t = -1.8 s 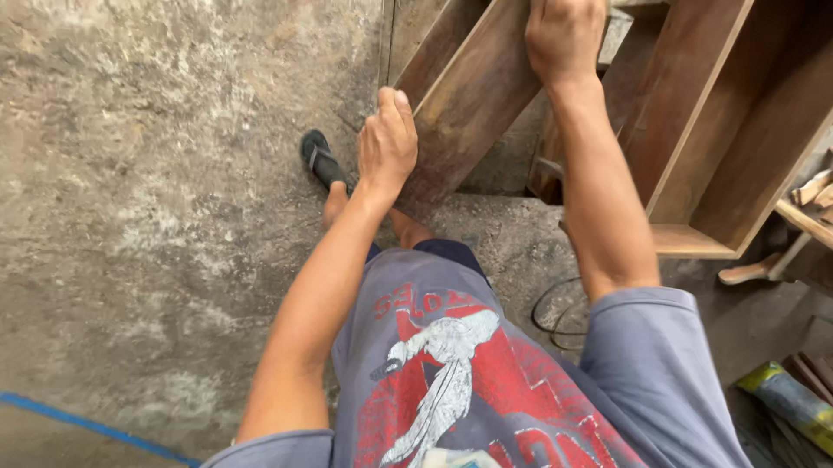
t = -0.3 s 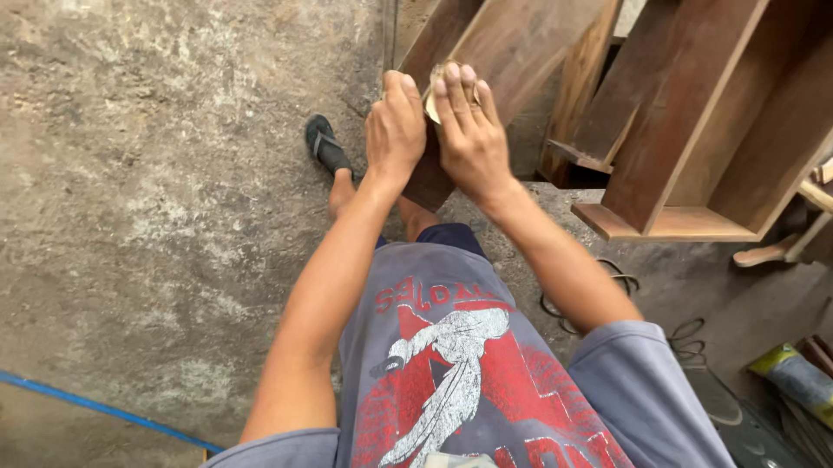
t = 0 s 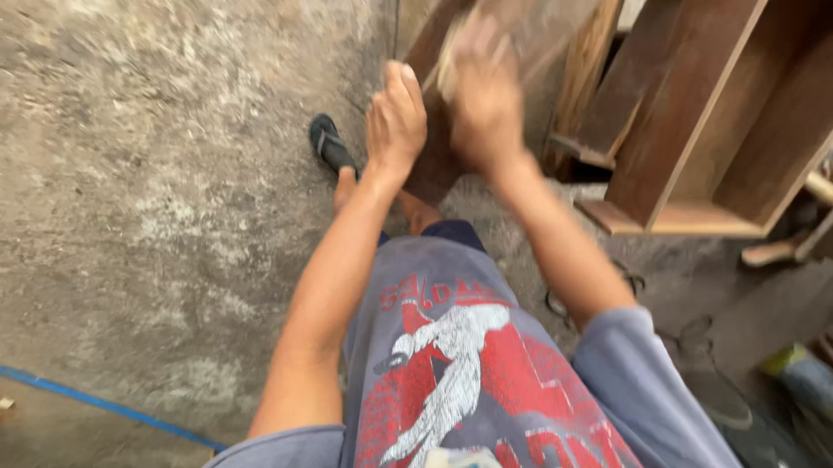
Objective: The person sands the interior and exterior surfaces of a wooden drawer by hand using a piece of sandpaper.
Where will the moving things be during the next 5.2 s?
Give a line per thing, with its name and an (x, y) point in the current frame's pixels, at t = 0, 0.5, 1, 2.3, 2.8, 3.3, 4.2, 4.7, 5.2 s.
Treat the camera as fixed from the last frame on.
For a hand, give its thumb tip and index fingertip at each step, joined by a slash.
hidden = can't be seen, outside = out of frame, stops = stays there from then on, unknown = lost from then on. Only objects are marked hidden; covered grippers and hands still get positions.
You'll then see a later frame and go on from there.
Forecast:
small dark wooden drawer: (501, 45) (505, 43) (492, 56) (484, 46) (505, 39) (509, 41) (515, 47) (498, 49) (501, 55)
piece of sandpaper: (458, 55) (457, 113) hidden (480, 19) (487, 80) (496, 74) (512, 62) (543, 10) (528, 18)
left hand: (412, 69)/(407, 73) (413, 61)/(407, 67) (417, 62)/(411, 71) (417, 62)/(411, 69) (415, 61)/(409, 71) outside/(461, 24) outside/(457, 21) stops
right hand: (464, 92)/(462, 71) (493, 76)/(478, 57) (528, 29)/(516, 24) outside (488, 111)/(477, 87) outside (508, 87)/(509, 41) (549, 31)/outside outside

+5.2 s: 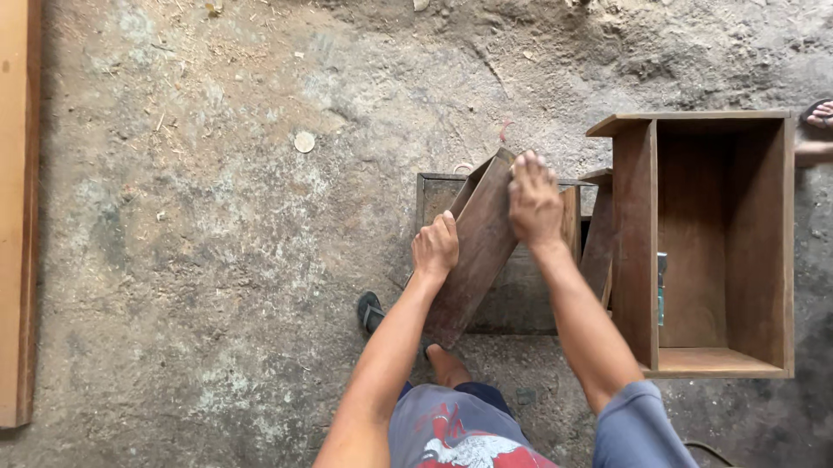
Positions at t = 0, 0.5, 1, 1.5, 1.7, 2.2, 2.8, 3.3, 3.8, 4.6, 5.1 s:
small dark wooden drawer: (479, 241) (484, 231) (480, 232) (480, 231) (481, 233) (487, 221) (489, 227) (482, 224) (479, 240) stops
piece of sandpaper: (485, 219) (478, 224) (474, 206) (469, 189) (502, 148) (484, 221) (543, 185) (499, 199) (578, 363) (493, 371) (365, 395)
left hand: (447, 212)/(447, 227) (445, 210)/(446, 225) (444, 210)/(444, 223) (447, 212)/(448, 224) (447, 216)/(448, 228) (444, 211)/(443, 220) (448, 210)/(448, 220) (448, 208)/(446, 215) (452, 222)/(442, 219) (476, 362)/(481, 352) (343, 385)/(349, 378)
right hand: (518, 176)/(520, 154) (494, 215)/(490, 190) (496, 194)/(488, 174) (480, 191)/(479, 165) (492, 182)/(487, 158) (487, 234)/(485, 211) (531, 211)/(521, 199) (500, 217)/(494, 200) (583, 380)/(579, 358) (516, 367)/(497, 355) (357, 411)/(357, 394)

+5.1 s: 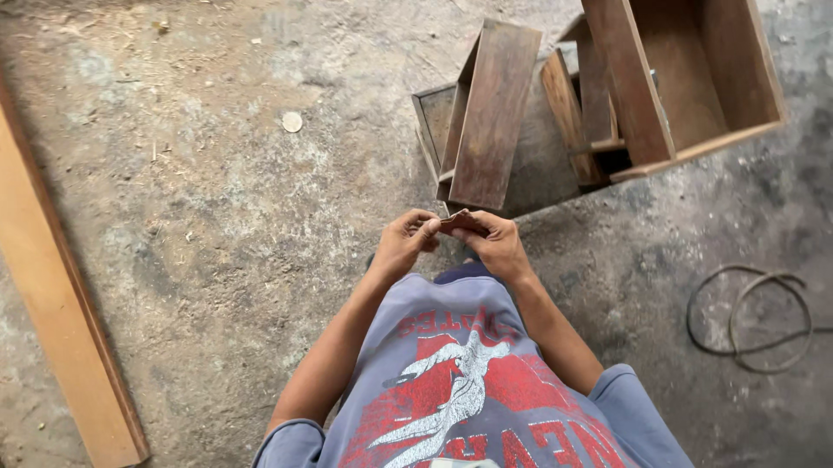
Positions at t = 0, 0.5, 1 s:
piece of sandpaper: (457, 222) (476, 232) (499, 197)
left hand: (436, 224)/(437, 222) (458, 217)/(452, 225) (483, 184)/(476, 189)
right hand: (457, 231)/(451, 220) (478, 243)/(481, 206) (504, 206)/(510, 170)

